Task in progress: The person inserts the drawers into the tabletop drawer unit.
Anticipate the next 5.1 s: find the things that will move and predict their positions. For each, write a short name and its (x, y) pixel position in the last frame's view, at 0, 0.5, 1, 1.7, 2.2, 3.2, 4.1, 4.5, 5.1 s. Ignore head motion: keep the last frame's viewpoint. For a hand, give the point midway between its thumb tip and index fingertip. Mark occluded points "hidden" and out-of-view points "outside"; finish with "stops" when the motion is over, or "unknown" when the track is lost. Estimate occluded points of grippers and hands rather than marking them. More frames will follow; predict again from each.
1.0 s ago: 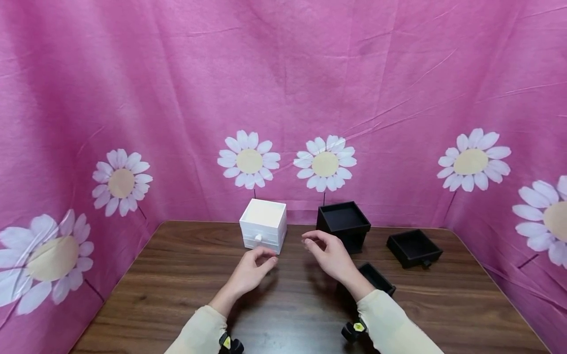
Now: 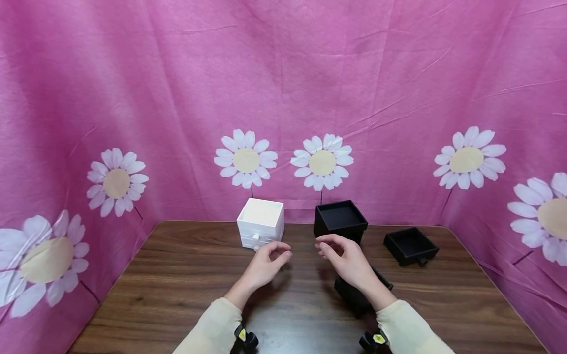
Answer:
left hand: (296, 254) (302, 253) (310, 246) (315, 235) (319, 228) (326, 217) (332, 216) stops
right hand: (324, 246) (335, 252) (350, 256) (364, 263) (382, 269) (396, 290) (391, 309) (386, 311) (384, 313)

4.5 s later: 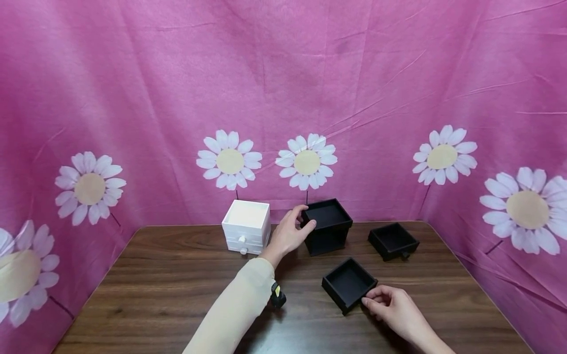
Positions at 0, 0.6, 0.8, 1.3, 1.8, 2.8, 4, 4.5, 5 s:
small black drawer with knob: (349, 285) (349, 285) (349, 286) (347, 286) (347, 282) (347, 272) (340, 257) (338, 256) (336, 255)
right hand: (373, 306) (371, 308) (371, 308) (371, 307) (368, 300) (365, 291) (354, 275) stops

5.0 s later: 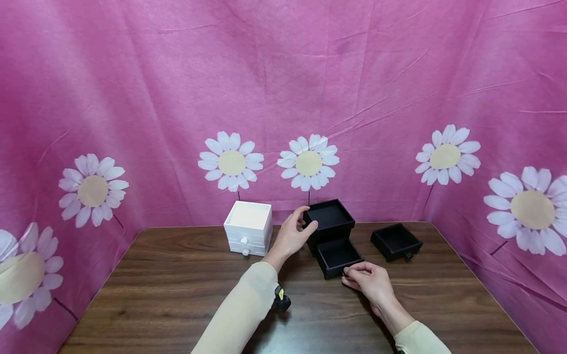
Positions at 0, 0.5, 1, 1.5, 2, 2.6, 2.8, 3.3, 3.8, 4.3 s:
small black drawer with knob: (338, 256) (336, 253) (335, 250) (333, 248) stops
right hand: (354, 274) (350, 270) (348, 268) (346, 264) (345, 258) (341, 253) (340, 251) (341, 252) (347, 253) (355, 256)

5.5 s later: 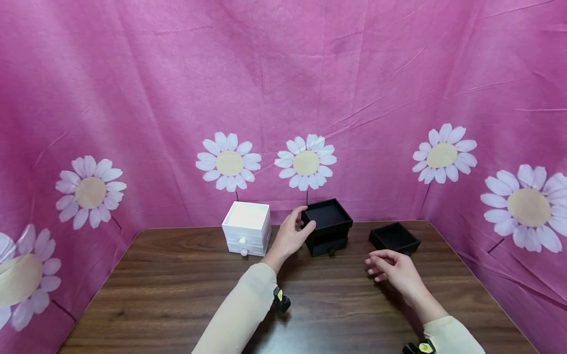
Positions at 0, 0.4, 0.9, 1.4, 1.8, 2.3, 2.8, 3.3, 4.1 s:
right hand: (378, 260) (385, 259) (400, 260) (410, 260) (416, 258) (418, 257) (415, 256) stops

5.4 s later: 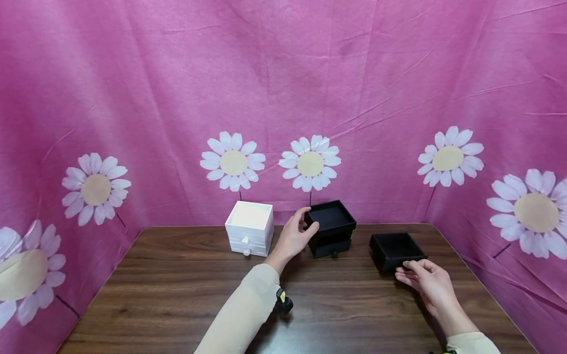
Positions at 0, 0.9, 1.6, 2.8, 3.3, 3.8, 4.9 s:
small black drawer with knob: (397, 251) (383, 251) (372, 253) (352, 253) (346, 253) (344, 252) (342, 250)
right hand: (417, 270) (402, 271) (388, 273) (368, 272) (362, 272) (360, 270) (358, 267)

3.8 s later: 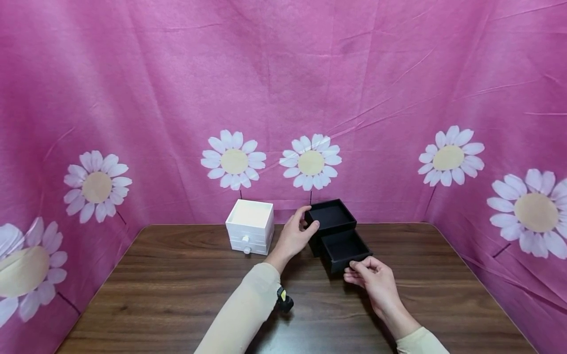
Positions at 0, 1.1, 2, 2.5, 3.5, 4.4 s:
small black drawer with knob: (345, 251) (343, 248) (338, 242) (337, 242) (335, 239) (333, 237)
right hand: (360, 269) (358, 266) (353, 257) (352, 254) (347, 247) (342, 241)

